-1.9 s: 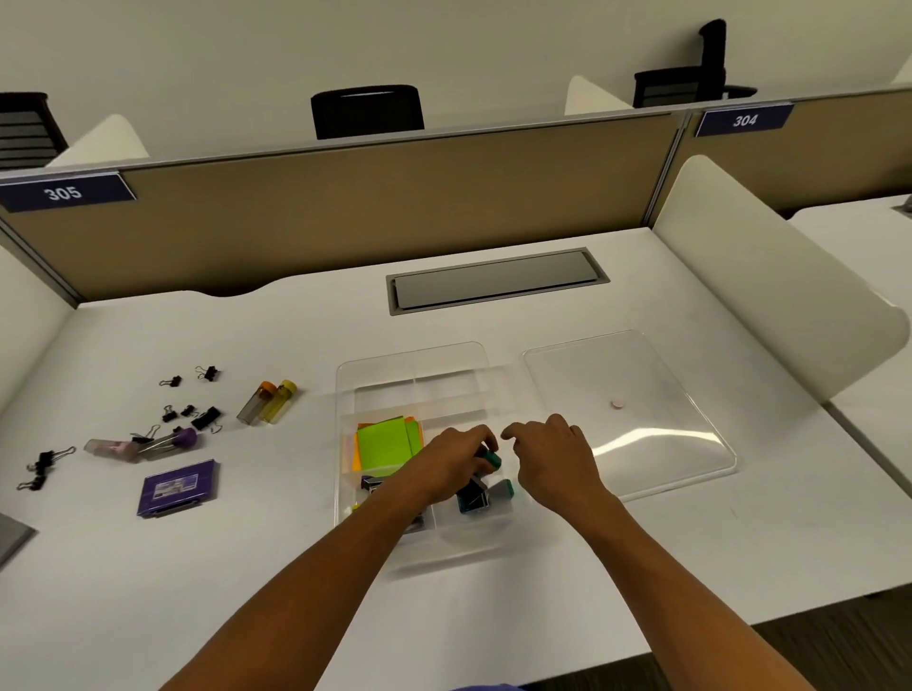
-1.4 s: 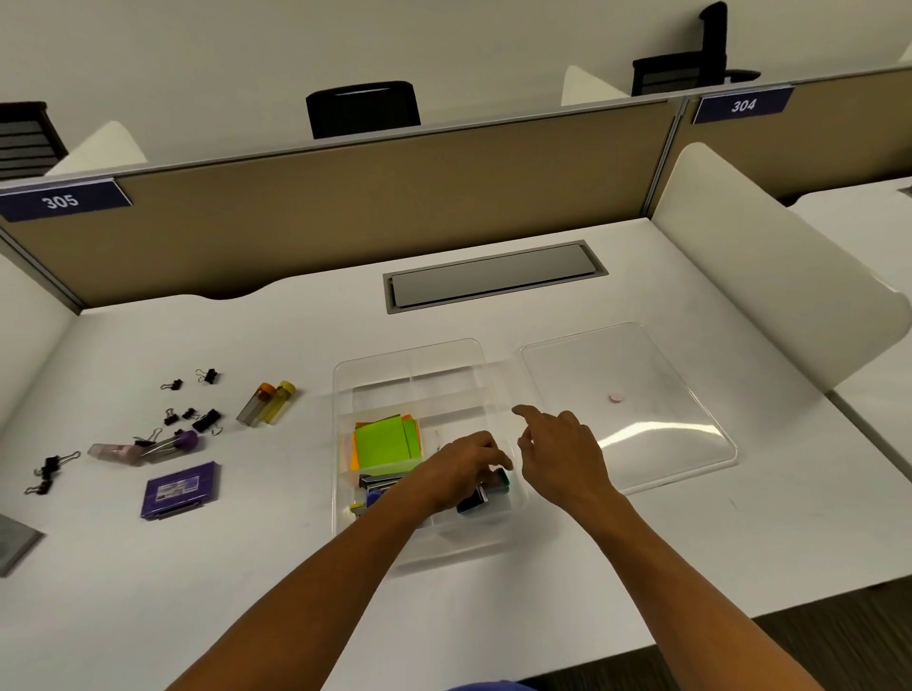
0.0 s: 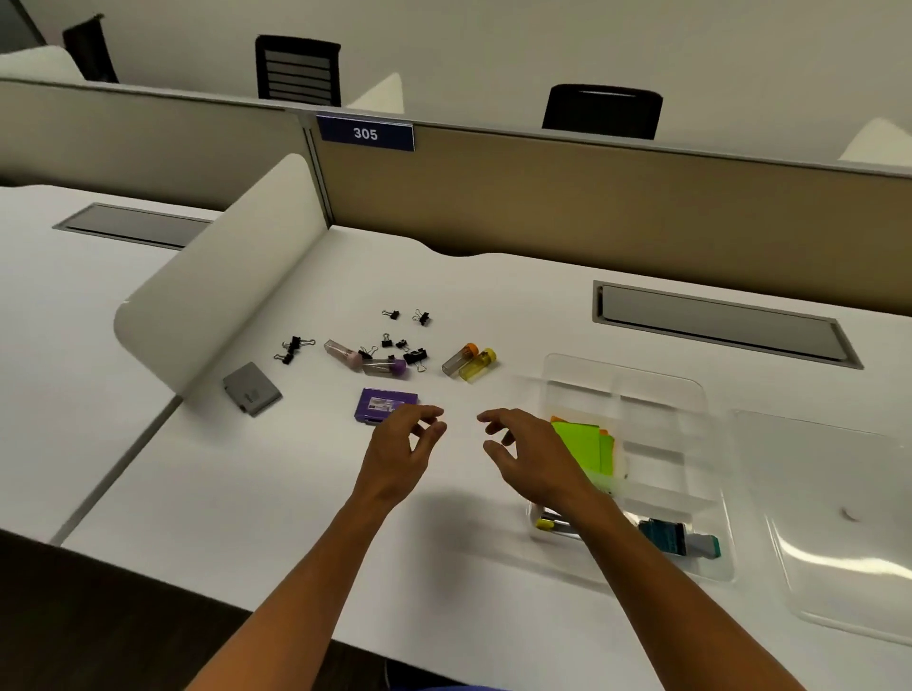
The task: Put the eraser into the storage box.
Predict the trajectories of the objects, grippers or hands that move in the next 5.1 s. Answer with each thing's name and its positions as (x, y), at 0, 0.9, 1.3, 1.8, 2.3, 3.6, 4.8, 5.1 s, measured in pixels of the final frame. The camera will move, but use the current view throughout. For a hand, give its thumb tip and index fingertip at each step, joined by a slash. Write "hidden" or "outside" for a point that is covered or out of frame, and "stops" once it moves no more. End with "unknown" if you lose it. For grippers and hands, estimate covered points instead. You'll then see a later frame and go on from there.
flat gray box: (251, 389) (251, 389) (251, 383) (268, 383) (274, 397) (471, 418) (539, 420) (602, 446)
flat purple and gray box: (386, 407) (386, 407) (382, 406) (384, 414) (392, 413) (596, 421) (656, 465) (657, 467)
left hand: (442, 424)/(439, 410) (304, 398)/(263, 374) (296, 387)/(262, 371) (282, 399)/(273, 388) (294, 409)/(258, 388) (463, 410)/(462, 390) (530, 415)/(527, 390) (597, 432)/(590, 405)
right hand: (484, 444)/(477, 419) (375, 439)/(378, 393) (381, 436)/(383, 386) (379, 440)/(389, 392) (376, 438)/(400, 386) (622, 421)/(617, 415) (669, 445)/(685, 434) (639, 428)/(631, 421)

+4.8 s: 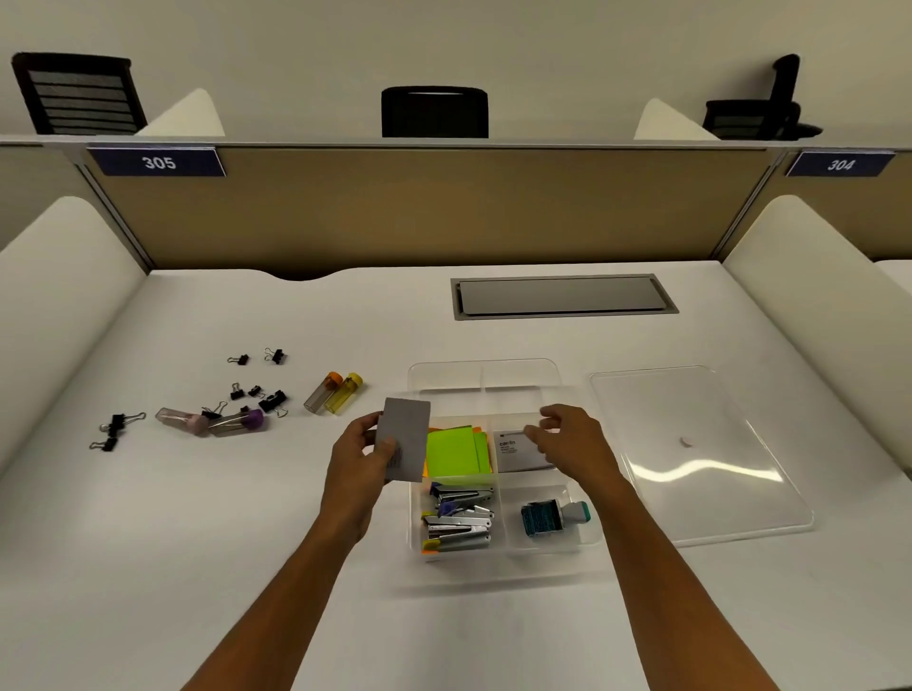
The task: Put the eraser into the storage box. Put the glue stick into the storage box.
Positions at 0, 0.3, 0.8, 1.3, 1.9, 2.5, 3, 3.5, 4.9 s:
flat gray box: (403, 439) (464, 449) (547, 424) (525, 445) (518, 444) (511, 444) stops
purple-capped glue stick: (238, 423) (238, 423) (238, 423) (238, 423) (238, 423) (238, 423) (241, 420) (252, 440) (365, 371)
yellow glue stick: (345, 393) (345, 393) (345, 393) (345, 393) (345, 393) (345, 393) (337, 401) (346, 432) (449, 349)
left hand: (388, 438)/(382, 412) (453, 439)/(443, 412) (439, 439)/(433, 417) (433, 452)/(430, 436) (381, 461)/(380, 445) (251, 460)/(246, 446) (244, 440)/(243, 414) (238, 454)/(244, 433) (373, 364)/(360, 343)
right hand: (527, 427)/(542, 412) (488, 425)/(484, 418) (569, 419)/(572, 412) (548, 448)/(552, 438) (465, 420)/(467, 404) (345, 426)/(348, 395) (337, 423)/(329, 378) (352, 439)/(343, 418) (428, 359)/(433, 349)

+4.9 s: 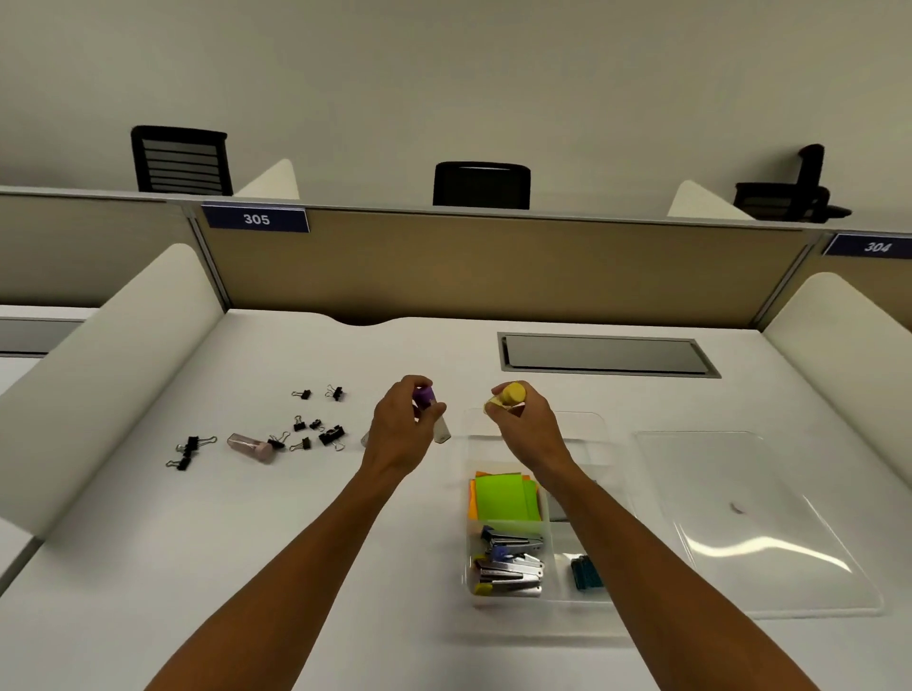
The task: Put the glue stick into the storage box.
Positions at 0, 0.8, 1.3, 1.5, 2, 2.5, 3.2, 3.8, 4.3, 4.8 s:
purple-capped glue stick: (432, 410) (484, 432) (495, 446) (495, 450) (487, 459) (487, 459) (487, 459) (487, 459) (487, 459) hidden
yellow glue stick: (509, 396) (523, 406) (507, 426) (501, 436) (489, 451) stops
pink glue stick: (251, 447) (251, 447) (251, 447) (251, 447) (251, 447) (251, 447) (251, 447) (260, 454) (269, 461) (276, 451)
orange-capped glue stick: (378, 429) (378, 429) (378, 429) (378, 429) (378, 429) (378, 429) (378, 429) (377, 428) (374, 439) (377, 449)
left hand: (440, 405)/(429, 384) (485, 437)/(473, 424) (492, 442)/(482, 434) (489, 444)/(484, 444) (467, 437)/(469, 434) (439, 452)/(428, 451) (272, 477)/(279, 451) (233, 478)/(256, 439) (249, 474)/(258, 454) (279, 461)/(277, 437)
right hand: (491, 403)/(495, 395) (519, 411)/(527, 406) (514, 431)/(515, 419) (513, 438)/(512, 428) (511, 443)/(495, 432) (465, 437)/(458, 431) (357, 473)/(367, 443) (365, 459)/(365, 428) (377, 457)/(372, 460) (390, 465)/(371, 436)

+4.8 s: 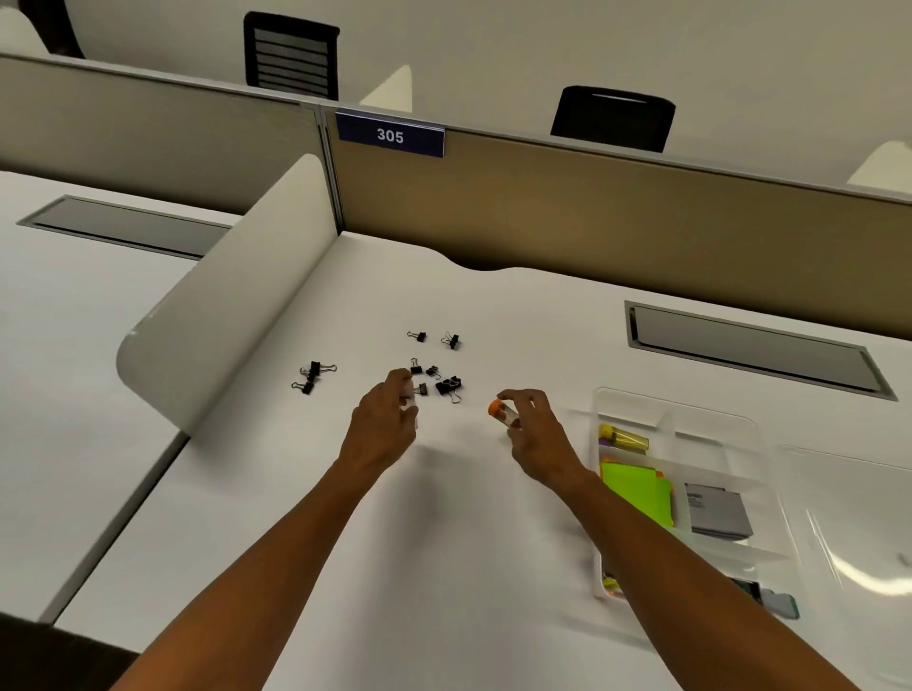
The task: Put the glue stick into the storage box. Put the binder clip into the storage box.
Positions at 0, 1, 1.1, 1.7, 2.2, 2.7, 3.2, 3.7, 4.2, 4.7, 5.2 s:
pink glue stick: (408, 398) (603, 408) (619, 415) hidden hidden hidden (618, 437) stops
orange-capped glue stick: (503, 413) (655, 400) (653, 403) (621, 421) stops
left hand: (412, 409)/(413, 385) (605, 418)/(608, 402) (617, 422)/(618, 406) (618, 432)/(612, 424) (607, 425)/(609, 415) (546, 411)/(547, 394) (430, 429)/(423, 409) (417, 428)/(383, 385) (421, 390)/(407, 361) (416, 374)/(411, 377) (425, 377)/(415, 382)
right hand: (518, 433)/(501, 400) (665, 414)/(663, 391) (663, 416)/(661, 394) (645, 425)/(629, 410) (651, 427)/(630, 410) (590, 407)/(588, 369) (493, 441)/(497, 393) (444, 434)/(476, 382) (427, 398)/(444, 359) (429, 383)/(442, 382) (440, 385)/(453, 395)

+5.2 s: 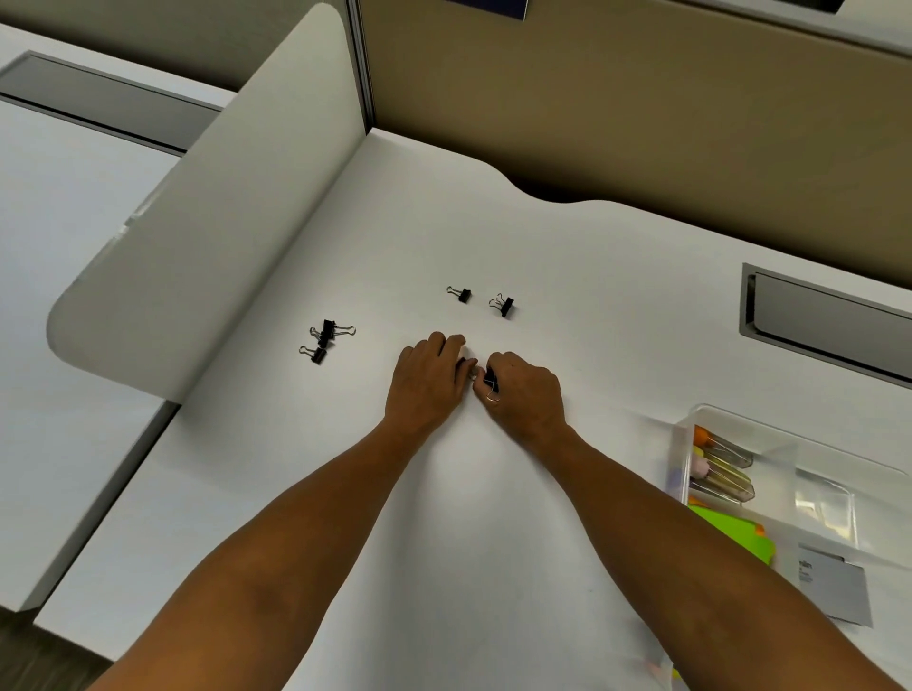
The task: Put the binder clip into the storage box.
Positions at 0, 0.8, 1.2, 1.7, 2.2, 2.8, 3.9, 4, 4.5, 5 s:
bunch of small black binder clips: hidden hidden (461, 390) (481, 446) (578, 476) (735, 484) (795, 482) (805, 481) stops
bunch of black binder clips: (490, 380) (512, 390) (528, 421) (600, 464) (699, 494) (851, 522) (816, 487) stops
left hand: (466, 357)/(452, 359) (465, 353)/(448, 363) (459, 359)/(469, 392) (474, 401)/(472, 451) (617, 462)/(626, 461) (769, 489)/(780, 491) (881, 468)/(829, 460) (889, 473)/(830, 462) (897, 486)/(880, 477) (745, 432)/(736, 422)
right hand: (483, 370)/(499, 384) (495, 374)/(509, 393) (506, 404)/(512, 409) (625, 423)/(586, 443) (723, 488)/(699, 474) (884, 518)/(874, 513) outside outside outside/(909, 490) (848, 450)/(810, 439)

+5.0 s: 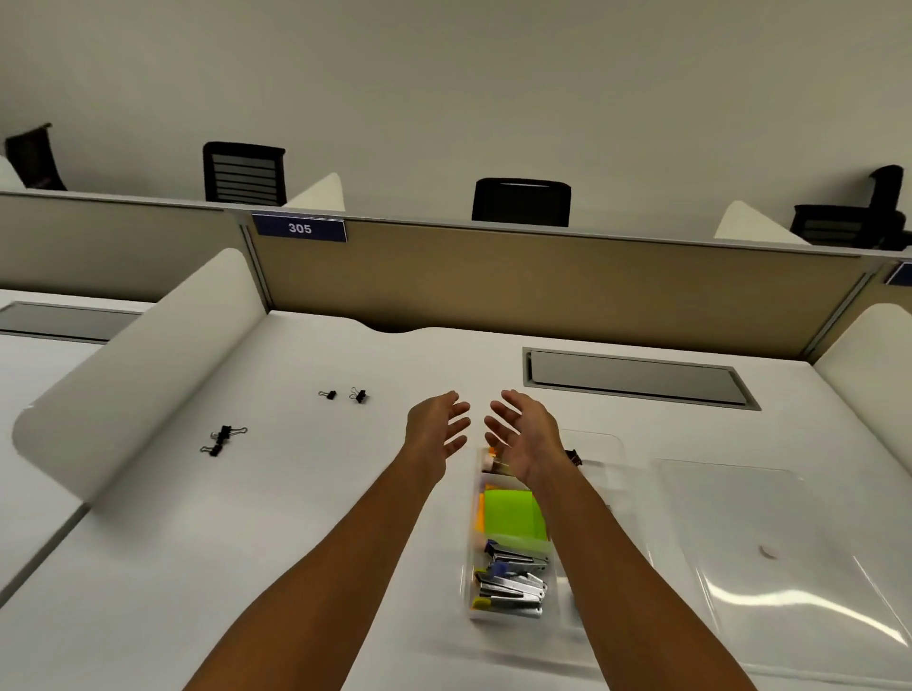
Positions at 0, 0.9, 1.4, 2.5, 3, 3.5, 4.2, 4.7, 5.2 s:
pair of black binder clips: (222, 439) (222, 439) (222, 439) (248, 441) (246, 451) (235, 456) (241, 441) (350, 426) (479, 427)
pair of small black binder clips: (345, 395) (345, 395) (345, 395) (314, 433) (316, 461) (318, 471) (340, 460) (420, 440) (543, 432)
left hand: (450, 397)/(456, 399) (265, 425)/(256, 420) (237, 449)/(211, 438) (230, 459)/(241, 450) (220, 465)/(225, 467) (223, 461)/(227, 463) (245, 441)/(249, 436) (354, 425)/(357, 420) (486, 427)/(488, 421)
right hand: (503, 394)/(493, 397) (352, 400)/(370, 385) (342, 407)/(358, 388) (312, 436)/(322, 438) (313, 464)/(312, 467) (312, 464)/(312, 468) (329, 451)/(332, 452) (411, 431)/(410, 427) (542, 421)/(541, 417)

